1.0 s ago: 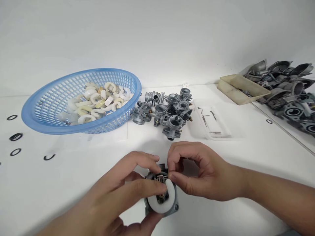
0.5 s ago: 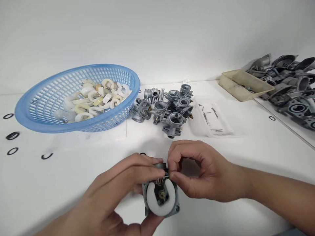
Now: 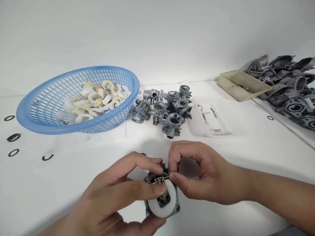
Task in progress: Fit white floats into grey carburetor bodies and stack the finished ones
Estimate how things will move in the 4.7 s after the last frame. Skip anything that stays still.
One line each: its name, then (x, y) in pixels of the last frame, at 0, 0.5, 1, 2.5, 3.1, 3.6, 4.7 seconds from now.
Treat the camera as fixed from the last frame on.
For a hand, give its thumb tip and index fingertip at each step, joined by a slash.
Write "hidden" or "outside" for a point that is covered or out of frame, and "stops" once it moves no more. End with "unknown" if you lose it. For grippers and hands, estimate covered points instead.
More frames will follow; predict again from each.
grey carburetor body: (162, 194) (162, 197) (161, 196) (162, 199) stops
white horseshoe float: (162, 200) (162, 204) (161, 204) (158, 208) (157, 210) (156, 210) (160, 209)
left hand: (152, 206)/(164, 192) (157, 212)/(167, 196) (156, 211)/(162, 187) (146, 211)/(158, 190) (142, 205)/(155, 194) (144, 213)/(157, 200) (144, 208)/(158, 194)
right hand: (171, 187)/(176, 179) (169, 190)/(175, 180) (169, 187)/(177, 181) (168, 191)/(176, 183) (170, 196)/(178, 186) (171, 188)/(178, 185) (171, 191)/(178, 185)

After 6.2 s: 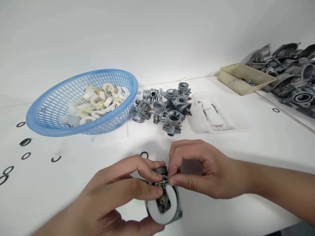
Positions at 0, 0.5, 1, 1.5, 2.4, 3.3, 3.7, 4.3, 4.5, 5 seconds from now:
grey carburetor body: (164, 197) (162, 191) (163, 197) (163, 197) (164, 199) (166, 194) (164, 191) (166, 194) stops
white horseshoe float: (162, 205) (162, 197) (164, 204) (164, 201) (165, 203) (166, 197) (164, 192) (166, 194) stops
left hand: (156, 214)/(166, 196) (159, 208)/(162, 182) (158, 219)/(165, 185) (167, 226)/(165, 186) (166, 228)/(162, 186) (163, 228)/(158, 180) (163, 222)/(158, 178) (160, 218)/(161, 183) (162, 218)/(162, 183) (162, 215)/(163, 184)
right hand: (170, 187)/(175, 185) (171, 185)/(170, 181) (176, 193)/(173, 186) (173, 188)/(172, 182) (173, 191)/(168, 183) outside/(159, 172) outside/(158, 165) (175, 187)/(159, 174) (174, 185)/(159, 174) (172, 181)/(159, 175)

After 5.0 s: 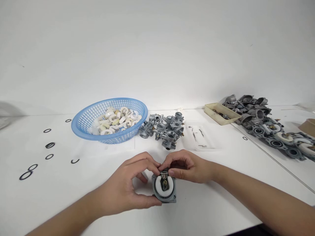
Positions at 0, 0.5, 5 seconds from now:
grey carburetor body: (165, 186) (165, 185) (264, 144)
white horseshoe float: (165, 186) (165, 186) (267, 140)
right hand: (169, 176)/(160, 172) (170, 173)/(160, 172) (255, 140)/(271, 140)

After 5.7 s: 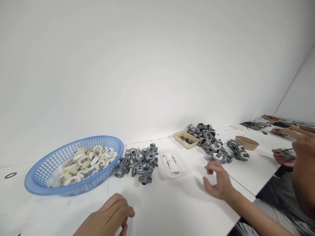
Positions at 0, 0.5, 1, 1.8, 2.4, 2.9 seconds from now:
grey carburetor body: (145, 174) (146, 173) (152, 177) (135, 232) outside outside
right hand: (204, 176)/(205, 169) (142, 183)/(140, 165) (147, 179)/(150, 169) outside/(135, 232) outside (146, 229)/(136, 202)

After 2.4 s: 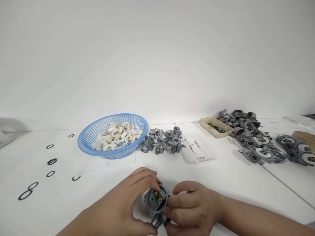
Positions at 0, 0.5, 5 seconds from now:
grey carburetor body: (158, 204) (153, 201) (154, 198)
clear plastic pin tray: (196, 150) (196, 150) (211, 163)
left hand: outside/(159, 196) (160, 217)/(150, 202) (160, 212)/(150, 193)
right hand: (169, 227)/(173, 228) (173, 205)/(163, 179) (204, 166)/(200, 162)

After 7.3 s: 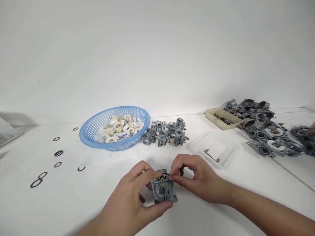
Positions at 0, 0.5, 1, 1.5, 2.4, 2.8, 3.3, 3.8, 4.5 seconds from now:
grey carburetor body: (164, 188) (163, 188) (163, 188) (164, 190) (165, 186) (165, 192) (165, 192) (165, 192) (167, 194)
white horseshoe float: hidden hidden hidden hidden hidden hidden (126, 128) (149, 161) (163, 181)
left hand: (168, 202)/(168, 181) (165, 205)/(167, 184) (165, 202)/(167, 182) (165, 204)/(169, 183) (166, 196)/(166, 181) (121, 123)/(122, 124) (136, 128)/(134, 124) (156, 153)/(151, 155) (158, 179)/(157, 173)
right hand: (170, 179)/(171, 179) (169, 179)/(172, 176) (166, 181)/(170, 175) (169, 180)/(172, 177) (170, 176)/(171, 176) (169, 178)/(170, 177) (171, 181)/(170, 180) (169, 181)/(169, 180) (173, 198)/(167, 160)

